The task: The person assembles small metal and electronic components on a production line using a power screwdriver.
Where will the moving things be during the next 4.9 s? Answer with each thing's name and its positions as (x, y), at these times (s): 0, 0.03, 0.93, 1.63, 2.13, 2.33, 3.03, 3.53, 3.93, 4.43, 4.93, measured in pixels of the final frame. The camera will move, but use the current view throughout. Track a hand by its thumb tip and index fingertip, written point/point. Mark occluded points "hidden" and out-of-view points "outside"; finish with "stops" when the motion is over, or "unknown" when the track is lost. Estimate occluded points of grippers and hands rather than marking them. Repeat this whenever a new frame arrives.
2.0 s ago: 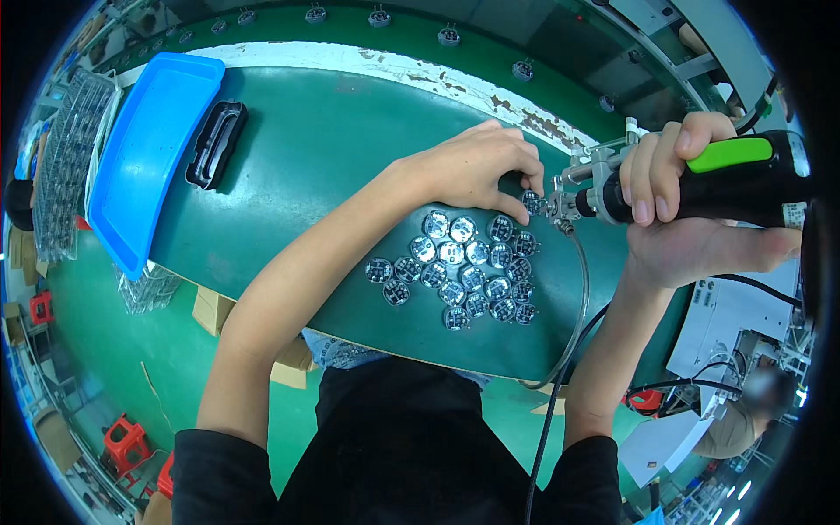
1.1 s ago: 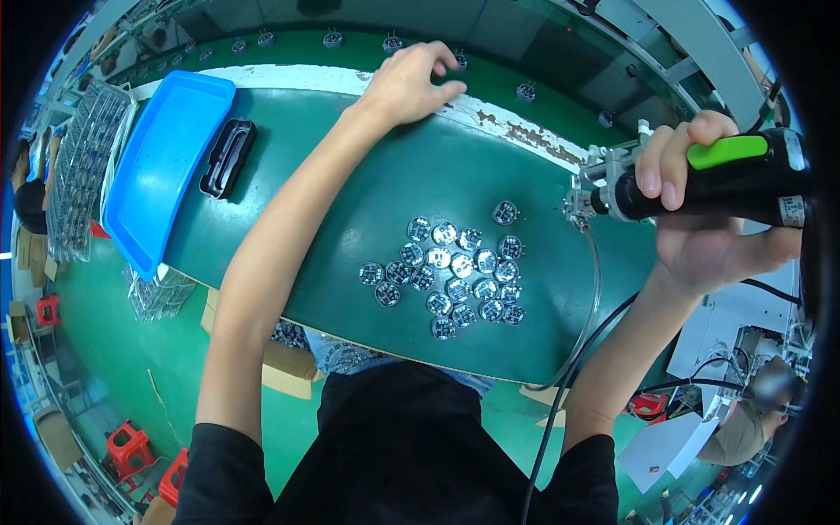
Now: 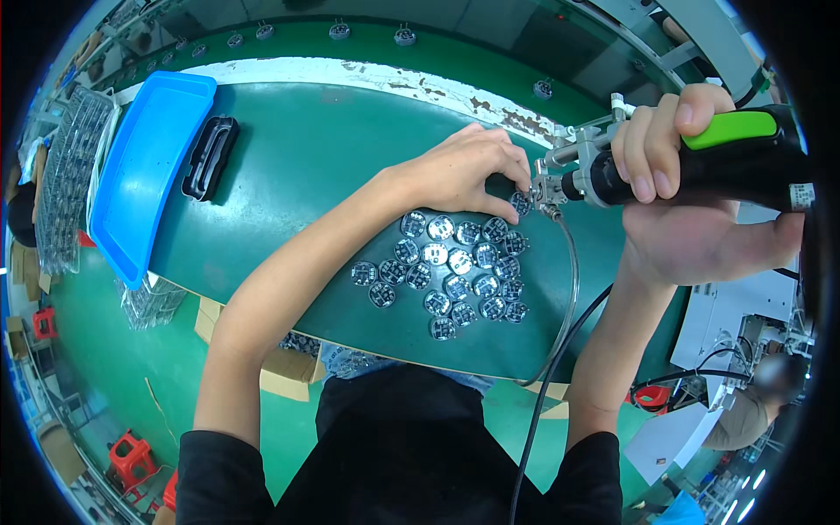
black and green power screwdriver: (689, 160) (688, 158) (646, 113) (691, 191) (675, 183) (673, 180) (672, 181) (660, 163) (716, 250) (709, 152) (716, 204)
round metal electronic module: (520, 202) (519, 202) (519, 199) (521, 200) (518, 199) (518, 199) (519, 200) (521, 201) (495, 205) (476, 222) (476, 222)
round metal electronic module: hidden hidden hidden hidden hidden hidden (414, 40) (414, 40) (414, 40) (429, 45) (517, 193)
left hand: (509, 223)/(516, 194) (510, 223)/(516, 194) (511, 226)/(510, 191) (509, 225)/(519, 194) (511, 224)/(521, 194) (510, 224)/(519, 193) (511, 223)/(519, 194) (510, 224)/(518, 194) (491, 223)/(508, 200) (446, 57)/(421, 38) (502, 208)/(517, 187)

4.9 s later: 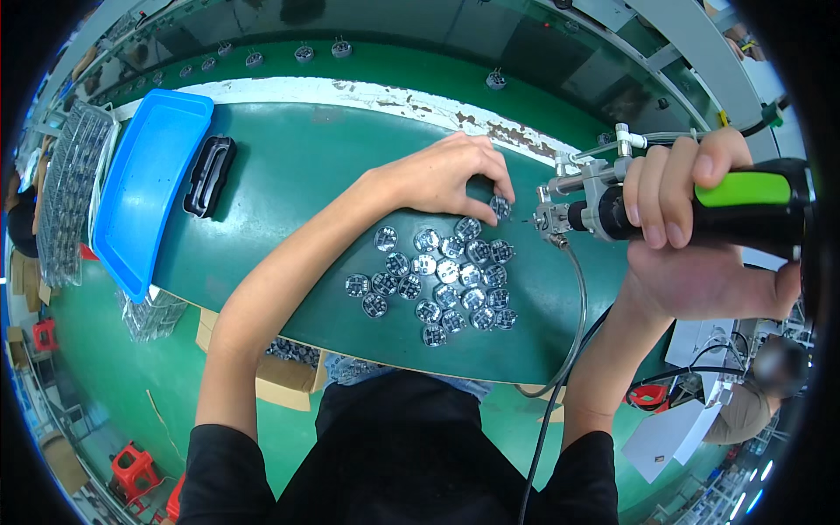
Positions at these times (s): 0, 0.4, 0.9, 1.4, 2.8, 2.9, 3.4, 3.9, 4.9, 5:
black and green power screwdriver: (689, 207) (643, 188) (631, 182) (620, 163) (654, 204) (651, 201) (640, 198) (630, 193) (705, 225) (703, 214)
round metal electronic module: (499, 206) (496, 218) (493, 216) (492, 216) (490, 218) (493, 218) (491, 219) (488, 217) (473, 236) (473, 236)
left hand: (490, 219)/(504, 197) (486, 238)/(501, 214) (487, 238)/(495, 209) (488, 237)/(492, 208) (490, 234)/(504, 207) (491, 234)/(505, 207) (491, 236)/(505, 209) (489, 235)/(503, 207) (465, 222)/(483, 190) (458, 154)/(461, 127)

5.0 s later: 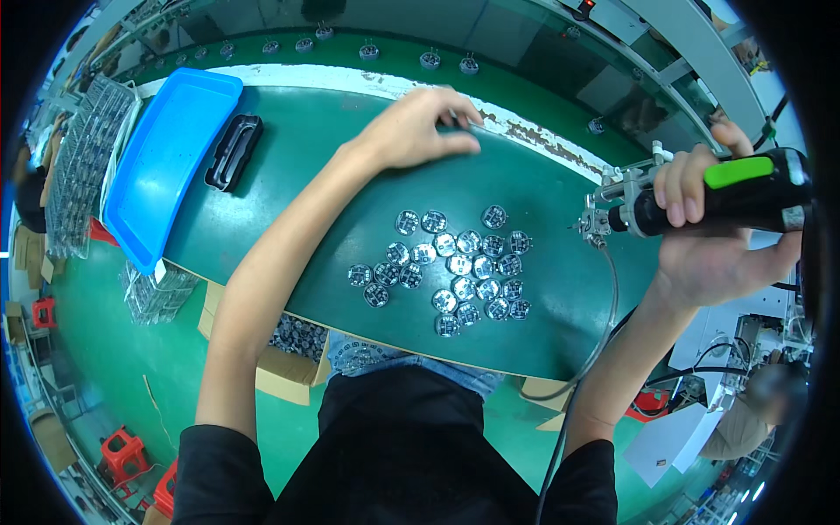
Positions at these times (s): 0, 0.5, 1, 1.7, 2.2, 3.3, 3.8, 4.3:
black and green power screwdriver: (702, 194) (707, 195) (674, 164) (649, 153) (629, 128) (658, 178) (650, 171) (637, 146)
round metal electronic module: (429, 60) (432, 64) (520, 204) (518, 204) (516, 203) (514, 200) (514, 199) hidden
left hand: (473, 147)/(476, 122) (444, 73)/(423, 61) (505, 227)/(506, 199) (510, 229)/(514, 200) (509, 228)/(507, 197) stops

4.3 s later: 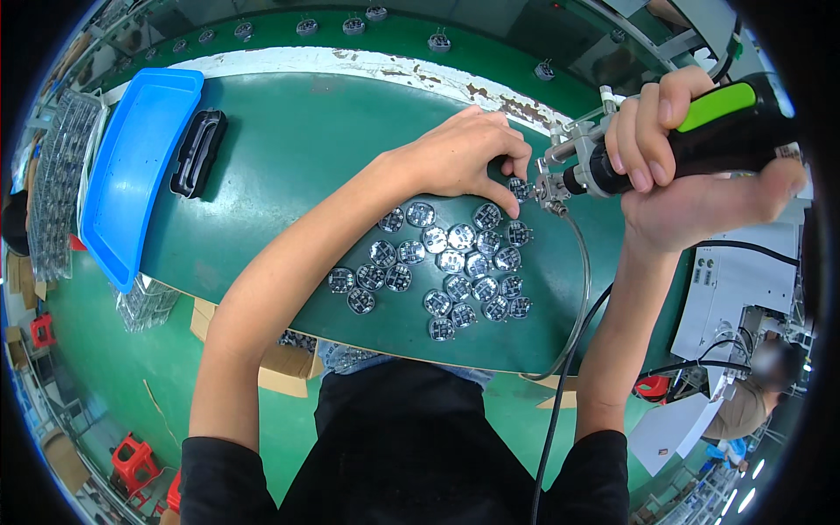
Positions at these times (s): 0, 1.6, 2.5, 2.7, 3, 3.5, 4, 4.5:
black and green power screwdriver: (669, 142) (715, 195) (677, 157) (679, 160) (675, 156) (690, 180) (704, 206) (694, 185)

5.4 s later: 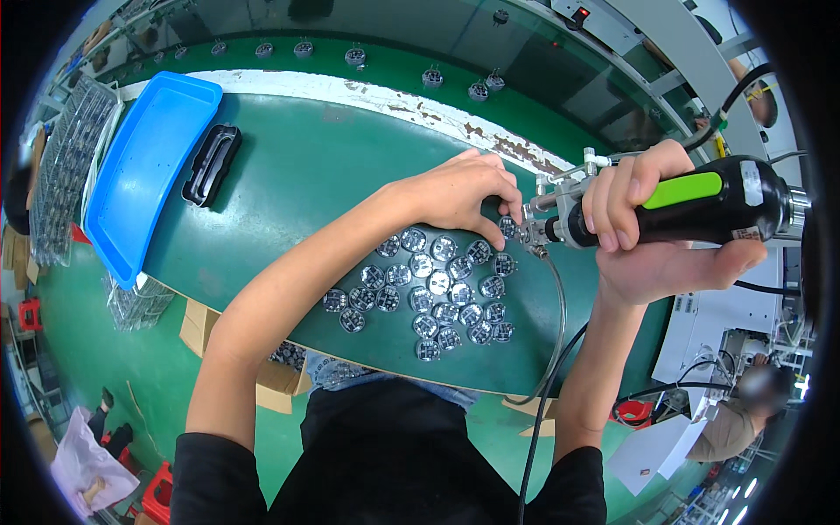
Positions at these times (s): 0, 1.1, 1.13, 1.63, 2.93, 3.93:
black and green power screwdriver: (660, 210) (711, 217) (710, 218) (671, 206) (680, 232) (655, 220)
round metal electronic module: (508, 227) (469, 254) stops
round metal electronic module: hidden (498, 150) (502, 171) (504, 235) stops
left hand: (495, 248)/(508, 220) (491, 156)/(492, 130) (494, 179)/(501, 155) (490, 249)/(504, 230) (492, 248)/(496, 220) (492, 250)/(500, 221)
right hand: (772, 273)/(648, 187) (804, 276)/(688, 166) (804, 276)/(688, 166) (790, 274)/(667, 169) (787, 241)/(642, 140) (780, 275)/(652, 178)

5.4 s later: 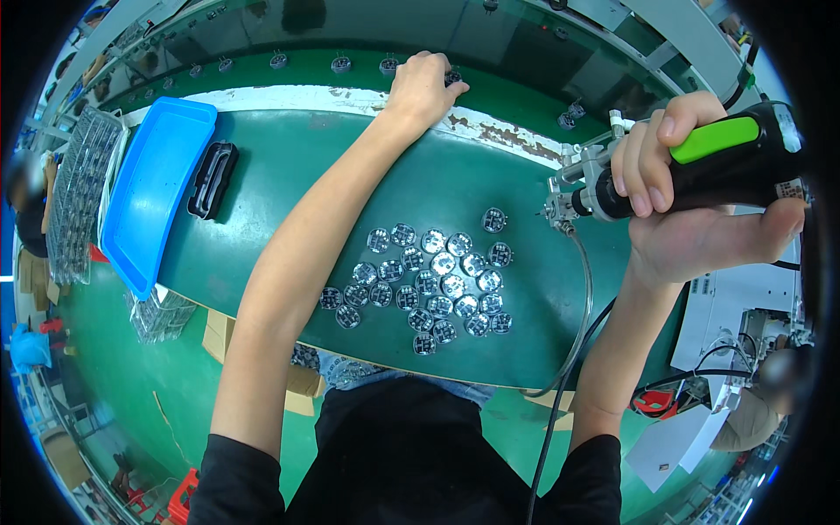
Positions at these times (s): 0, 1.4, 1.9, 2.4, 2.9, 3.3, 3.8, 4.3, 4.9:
black and green power screwdriver: (682, 168) (605, 157) (578, 133) (664, 203) (639, 192) (636, 192) (635, 187) (681, 222) (688, 201)
round metal electronic module: (451, 80) (502, 220) (504, 221) (505, 219) (507, 219) (509, 220) (513, 221) (479, 220) (479, 220)
round metal electronic module: (388, 66) (388, 66) (388, 66) (388, 66) (388, 66) (388, 66) (388, 66) (388, 66) (473, 90)
left hand: (469, 89)/(448, 68) (496, 244)/(502, 215) (498, 245)/(500, 211) (495, 243)/(501, 211) (497, 242)/(508, 215) (498, 243)/(507, 215) (498, 242)/(504, 213) (463, 196)/(484, 170) (485, 108)/(473, 85)

